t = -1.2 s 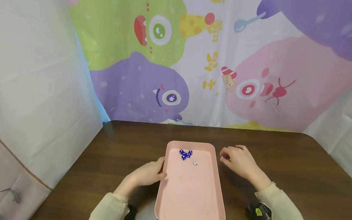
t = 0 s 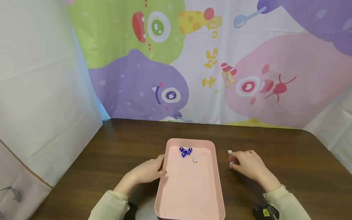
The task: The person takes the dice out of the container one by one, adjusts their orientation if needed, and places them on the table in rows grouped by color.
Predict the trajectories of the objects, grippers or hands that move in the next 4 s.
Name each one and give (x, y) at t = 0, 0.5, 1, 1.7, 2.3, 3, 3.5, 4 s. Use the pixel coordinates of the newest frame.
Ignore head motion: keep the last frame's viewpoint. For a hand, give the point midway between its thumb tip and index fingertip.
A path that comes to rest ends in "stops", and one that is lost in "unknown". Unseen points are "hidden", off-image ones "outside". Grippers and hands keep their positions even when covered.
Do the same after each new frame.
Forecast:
right hand: (226, 161) (229, 164) (230, 165) (228, 160) (214, 154) (197, 155) (191, 157) (191, 160)

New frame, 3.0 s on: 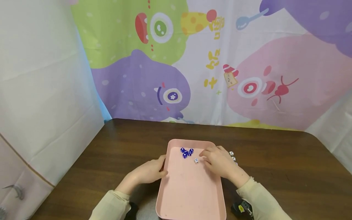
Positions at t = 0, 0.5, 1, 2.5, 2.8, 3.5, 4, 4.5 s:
white die: (196, 161) (196, 161) (196, 162) (203, 164) (207, 164) (213, 164) (216, 161) (221, 160)
right hand: (198, 155) (192, 158) (192, 160) (199, 163) (203, 162) (208, 161) (211, 158) (215, 157)

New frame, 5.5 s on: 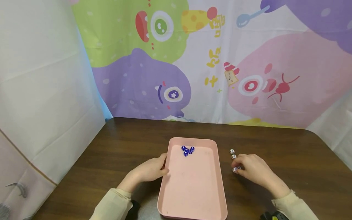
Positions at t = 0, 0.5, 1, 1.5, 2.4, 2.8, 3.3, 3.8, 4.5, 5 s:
right hand: (229, 166) (233, 169) (233, 170) (233, 169) (219, 158) (213, 154) (207, 149) (203, 145) (192, 142) (187, 143)

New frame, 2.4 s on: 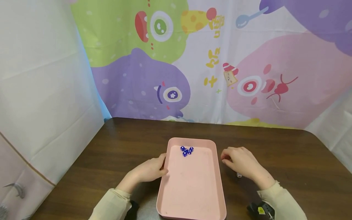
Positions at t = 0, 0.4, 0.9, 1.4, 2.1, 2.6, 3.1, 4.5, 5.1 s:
right hand: (218, 158) (212, 154) (206, 149) (202, 145) (191, 142) (186, 143) (184, 146) stops

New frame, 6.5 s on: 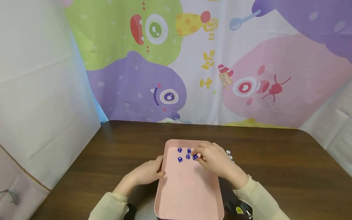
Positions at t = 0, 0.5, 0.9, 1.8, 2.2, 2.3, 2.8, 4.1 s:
blue die: (195, 157) (201, 159) (207, 162) (221, 162) (227, 164) (228, 165) (235, 173) (244, 170)
right hand: (192, 153) (198, 156) (203, 158) (217, 159) (222, 161) (224, 162) (231, 169) (239, 166)

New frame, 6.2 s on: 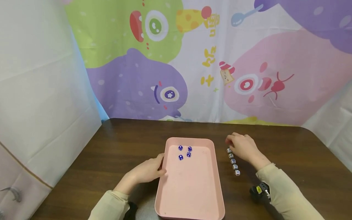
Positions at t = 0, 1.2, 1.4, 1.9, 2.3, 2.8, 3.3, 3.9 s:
blue die: (189, 155) (188, 155) (190, 156) (194, 158) (199, 155) (204, 153) (209, 153) (217, 151)
right hand: (224, 143) (187, 154) (188, 154) (190, 155) (195, 153) (200, 152) (204, 152) (211, 150)

